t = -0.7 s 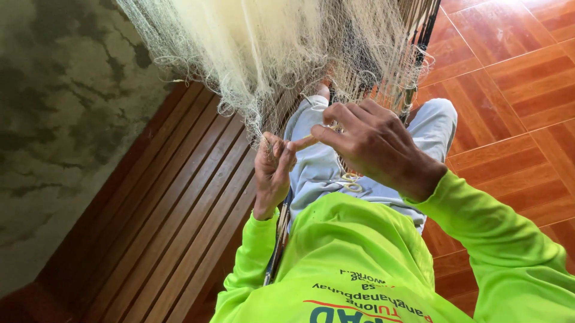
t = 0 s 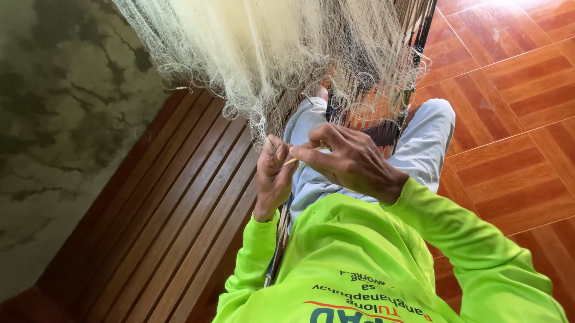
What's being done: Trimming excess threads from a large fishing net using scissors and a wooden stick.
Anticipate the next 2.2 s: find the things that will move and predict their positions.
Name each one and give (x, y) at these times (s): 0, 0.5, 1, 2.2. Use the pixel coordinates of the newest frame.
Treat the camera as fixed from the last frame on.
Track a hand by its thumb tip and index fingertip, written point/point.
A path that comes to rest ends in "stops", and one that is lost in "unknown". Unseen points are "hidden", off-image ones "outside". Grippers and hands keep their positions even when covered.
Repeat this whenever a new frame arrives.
thin yellowish wooden stick: (301, 157) (330, 212) (358, 162) (359, 196)
right hand: (308, 156)/(295, 153) (330, 231)/(313, 234) (340, 166)/(331, 148) (334, 196)/(322, 191)

